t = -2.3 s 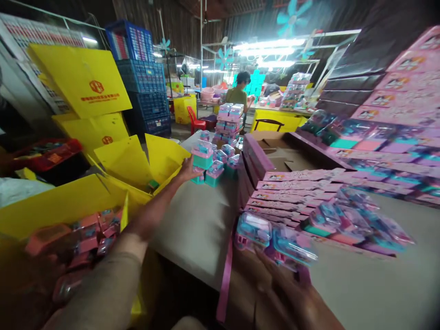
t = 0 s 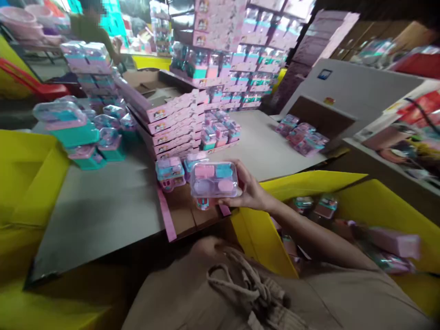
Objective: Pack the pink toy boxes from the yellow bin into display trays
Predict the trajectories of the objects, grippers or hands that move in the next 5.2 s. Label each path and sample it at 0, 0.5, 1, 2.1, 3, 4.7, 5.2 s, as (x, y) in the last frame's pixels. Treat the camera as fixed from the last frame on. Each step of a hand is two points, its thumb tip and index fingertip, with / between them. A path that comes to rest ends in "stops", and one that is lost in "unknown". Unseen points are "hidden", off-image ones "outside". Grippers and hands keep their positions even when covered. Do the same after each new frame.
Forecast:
pink toy box with clear lid: (215, 183) (242, 165) (242, 165) (242, 165) (242, 165) (236, 164) (214, 181)
pink toy box with clear lid: hidden (180, 199) (216, 197) (206, 200) (205, 202) (201, 185) (200, 188)
right hand: (217, 204)/(217, 164) (238, 171)/(247, 147) (222, 200)/(209, 175) (222, 176)/(205, 182) (219, 185)/(201, 178) (232, 171)/(232, 149) (238, 181)/(235, 135)

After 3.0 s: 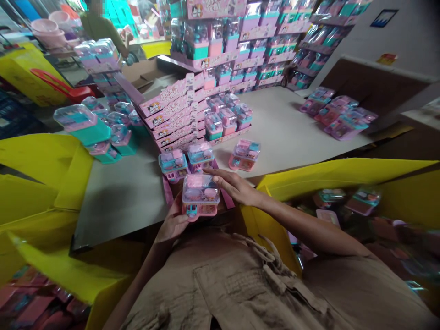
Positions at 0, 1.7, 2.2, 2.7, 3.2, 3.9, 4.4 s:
pink cardboard display tray: (175, 191) (175, 191) (175, 191) (175, 191) (175, 191) (195, 199) (196, 205)
pink toy box with clear lid: (244, 156) (247, 153) (210, 176) (176, 202) (170, 182) (170, 184) (183, 183)
pink toy box with clear lid: (201, 195) (205, 176) (200, 180) (192, 186) (177, 197) (177, 197) (208, 177)
left hand: (189, 215)/(186, 188) (203, 190)/(184, 169) (189, 187)/(183, 159) (147, 205)/(164, 179) (166, 192)/(167, 190) (161, 198)/(164, 188) (187, 187)/(184, 165)
right hand: (212, 179)/(199, 171) (239, 161)/(239, 137) (229, 175)/(228, 123) (200, 188)/(183, 202) (190, 195)/(175, 160) (176, 193)/(163, 174) (206, 183)/(195, 160)

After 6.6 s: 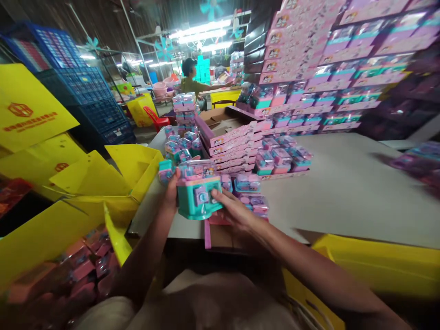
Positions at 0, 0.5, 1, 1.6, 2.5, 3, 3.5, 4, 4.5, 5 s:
teal toy box with clear lid: (199, 190) (223, 201) (249, 218) (257, 230) stops
teal toy box with clear lid: (166, 171) (166, 171) (166, 171) (166, 171) (165, 172) (166, 176) (199, 196) (223, 226) (225, 227) (221, 222)
left hand: (176, 165)/(198, 164) (209, 206)/(210, 179) (235, 240)/(234, 201) (247, 246)/(239, 218) (173, 170)/(161, 163) (165, 169)/(161, 167) (191, 218)/(178, 184) (209, 227)/(208, 216) (211, 224)/(211, 217) (205, 224)/(209, 218)
right hand: (213, 188)/(201, 183) (245, 200)/(232, 184) (259, 248)/(254, 187) (265, 241)/(260, 212) (282, 215)/(274, 208) (262, 208)/(251, 200) (208, 204)/(209, 169) (224, 234)/(211, 207) (225, 231)/(210, 208) (219, 227)/(208, 203)

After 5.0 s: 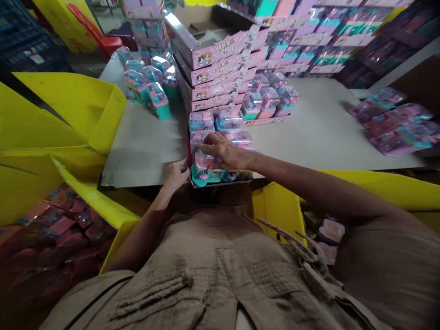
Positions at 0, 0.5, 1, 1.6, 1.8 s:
pink cardboard display tray: (220, 170) (222, 169) (219, 168) (219, 160) (226, 154)
teal toy box with clear lid: (239, 170) (239, 170) (239, 170) (239, 170) (246, 161)
left hand: (189, 170)/(192, 164) (192, 177)/(191, 162) (187, 164)/(186, 158) (183, 145)/(194, 147) (199, 148)/(186, 128)
right hand: (204, 169)/(192, 146) (201, 169)/(187, 156) (194, 173)/(186, 149) (262, 127)/(255, 124) (244, 157)/(239, 138)

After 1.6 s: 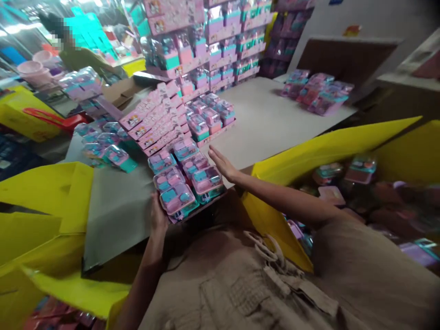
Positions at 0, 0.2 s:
left hand: (151, 192)/(164, 188) (160, 192)/(145, 178)
right hand: (206, 149)/(205, 145) (201, 182)/(192, 166)

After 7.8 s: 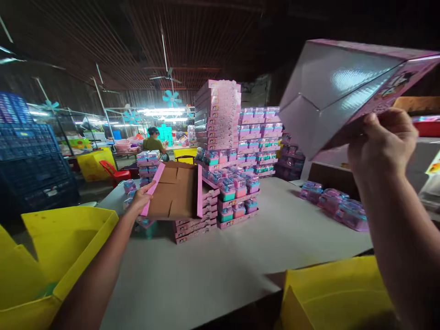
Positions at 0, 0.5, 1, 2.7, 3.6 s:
pink cardboard display tray: (357, 92) (267, 196) (204, 269) (204, 288) hidden
pink cardboard display tray: (175, 191) (184, 188) (188, 186) (188, 186) hidden
left hand: (157, 195)/(158, 181) (173, 188)/(171, 183) (191, 230)/(191, 224) (179, 290)/(173, 265) unknown

